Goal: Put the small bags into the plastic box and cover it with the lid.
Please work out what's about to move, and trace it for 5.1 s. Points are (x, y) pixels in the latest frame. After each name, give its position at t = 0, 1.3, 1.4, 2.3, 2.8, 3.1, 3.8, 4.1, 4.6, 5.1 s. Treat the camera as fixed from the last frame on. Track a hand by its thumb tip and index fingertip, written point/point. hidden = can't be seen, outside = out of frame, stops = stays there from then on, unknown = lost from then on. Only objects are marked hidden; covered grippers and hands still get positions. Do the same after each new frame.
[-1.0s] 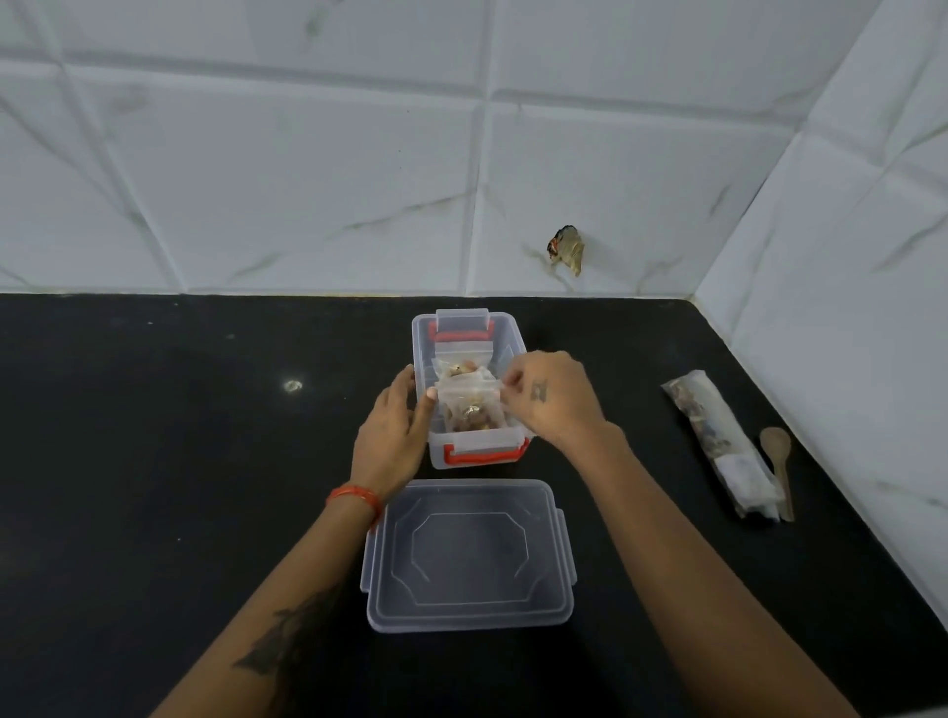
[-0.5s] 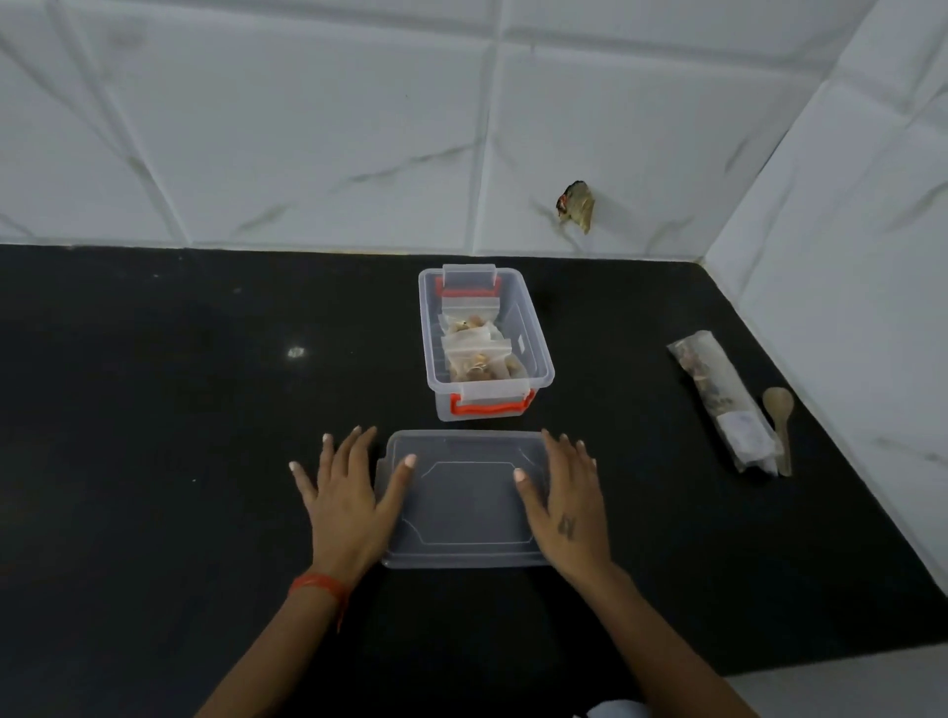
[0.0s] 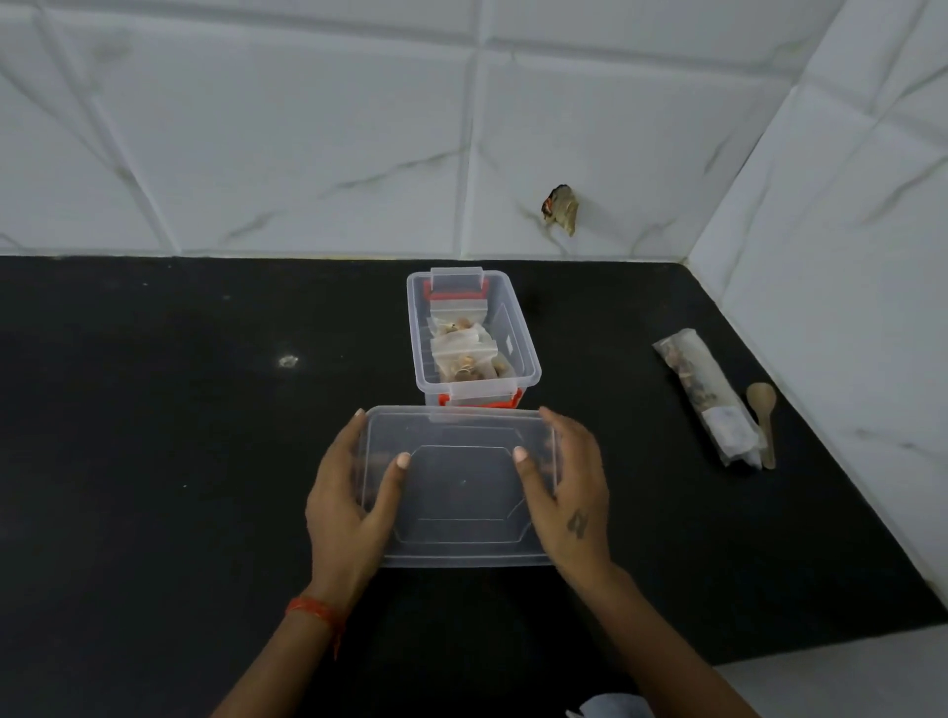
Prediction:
clear plastic lid: (459, 486) (475, 312) (476, 314) (466, 327) (474, 333) (471, 334) (458, 330) stops
small wooden spoon: (764, 419) (764, 419) (764, 419) (764, 419) (764, 419) (764, 419) (764, 419) (764, 419) (775, 399) (613, 341)
left hand: (405, 457)/(364, 408) (442, 303)/(440, 273) (437, 312)/(443, 277) (422, 328)/(411, 291) (464, 287)/(444, 262) (467, 293)/(446, 261) (576, 300)/(568, 273) (639, 384)/(633, 357) (634, 409)/(625, 392) (512, 296)/(500, 279)
right hand: (515, 443)/(538, 405) (531, 341)/(543, 353) (530, 342)/(544, 354) (465, 408)/(458, 356) (479, 300)/(484, 275) (474, 304)/(485, 278) (658, 295)/(656, 283) (771, 386)/(773, 407) (792, 402)/(782, 415) (614, 340)/(611, 341)

